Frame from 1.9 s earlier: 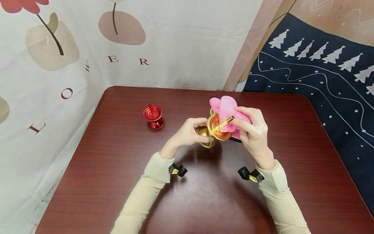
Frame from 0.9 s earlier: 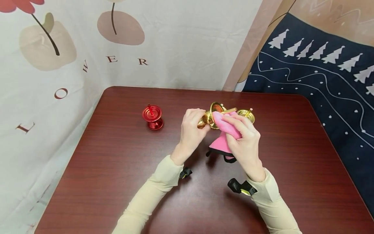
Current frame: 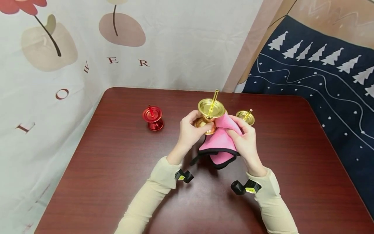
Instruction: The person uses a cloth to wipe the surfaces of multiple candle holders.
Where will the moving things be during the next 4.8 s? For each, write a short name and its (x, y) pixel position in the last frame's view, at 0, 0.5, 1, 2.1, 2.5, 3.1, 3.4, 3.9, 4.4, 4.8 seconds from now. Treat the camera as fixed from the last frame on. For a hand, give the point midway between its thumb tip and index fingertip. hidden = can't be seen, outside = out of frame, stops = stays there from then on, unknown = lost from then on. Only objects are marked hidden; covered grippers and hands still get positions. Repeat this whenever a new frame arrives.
gold candle holder: (209, 115) (216, 112) (220, 112) (218, 104) (216, 104) (218, 108) (217, 106) (219, 108) (212, 104) (215, 104)
pink cloth with black trim: (221, 141) (223, 140) (224, 141) (223, 130) (219, 135) (222, 136) (217, 139) (218, 134) (215, 142) (220, 135)
left hand: (205, 120) (207, 124) (209, 122) (204, 116) (201, 114) stops
right hand: (223, 123) (225, 121) (227, 120) (223, 120) (221, 124) (221, 115) (216, 119) (217, 116) (214, 126) (219, 122)

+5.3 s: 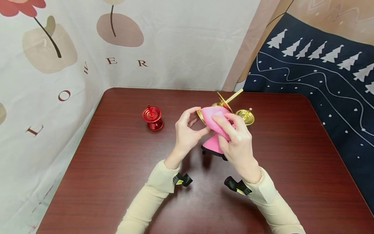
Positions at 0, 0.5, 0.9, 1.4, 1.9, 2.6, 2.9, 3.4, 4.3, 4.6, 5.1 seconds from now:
gold candle holder: (218, 105) (212, 104) (213, 106) (210, 110) (206, 113) (206, 117) (205, 117) (196, 112) (191, 110) stops
pink cloth with black trim: (216, 130) (217, 133) (220, 138) (220, 138) (219, 139) (219, 141) (219, 140) (225, 139) (236, 147) stops
left hand: (201, 118) (198, 115) (199, 116) (199, 119) (199, 122) (200, 123) (199, 122) (192, 116) (187, 115) stops
right hand: (212, 122) (221, 120) (219, 120) (220, 122) (217, 122) (217, 122) (217, 122) (226, 124) (239, 133) stops

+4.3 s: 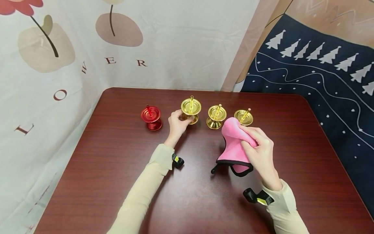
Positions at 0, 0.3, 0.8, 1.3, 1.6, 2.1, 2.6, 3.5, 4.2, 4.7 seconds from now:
left hand: (186, 115) (186, 116) (185, 117) (185, 118) (182, 122) (167, 129) (148, 128) (146, 122) (147, 121) (151, 120)

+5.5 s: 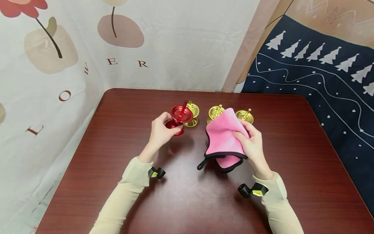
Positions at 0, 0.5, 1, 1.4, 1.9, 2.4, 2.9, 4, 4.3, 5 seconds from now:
red candle holder: (179, 119) (197, 125) (203, 127) (209, 125) (211, 125) (208, 124) (210, 124) (209, 118) stops
pink cloth with black trim: (225, 139) (222, 134) (225, 133) (228, 131) (229, 131) (236, 127) (226, 131) (223, 131) (224, 133) (233, 124)
left hand: (173, 124) (189, 129) (197, 130) (201, 127) (206, 126) (199, 126) (203, 124) (202, 119) stops

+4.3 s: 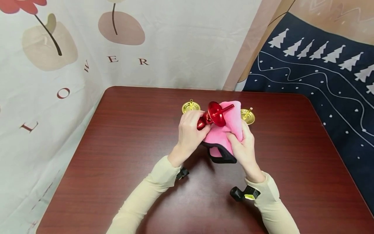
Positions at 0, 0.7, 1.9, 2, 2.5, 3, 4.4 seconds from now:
red candle holder: (210, 117) (211, 117) (217, 128) (217, 129) (216, 125) (210, 116) (211, 114)
pink cloth with black trim: (226, 132) (235, 123) (238, 109) (236, 108) (237, 108) (231, 129) (228, 131)
left hand: (203, 118) (202, 118) (210, 133) (210, 134) (210, 130) (204, 117) (204, 118)
right hand: (224, 125) (231, 123) (235, 119) (235, 119) (232, 118) (228, 122) (233, 121)

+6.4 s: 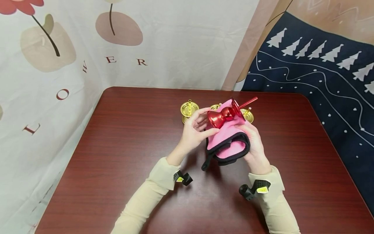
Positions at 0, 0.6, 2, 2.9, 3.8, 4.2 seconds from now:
red candle holder: (227, 114) (218, 104) (218, 106) (213, 106) (215, 108) (212, 105)
pink cloth with black trim: (227, 136) (223, 125) (217, 134) (218, 142) (221, 136) (221, 141)
left hand: (209, 121) (202, 115) (200, 114) (197, 116) (200, 118) (196, 116)
right hand: (230, 121) (216, 124) (225, 121) (218, 123) (221, 118) (219, 123)

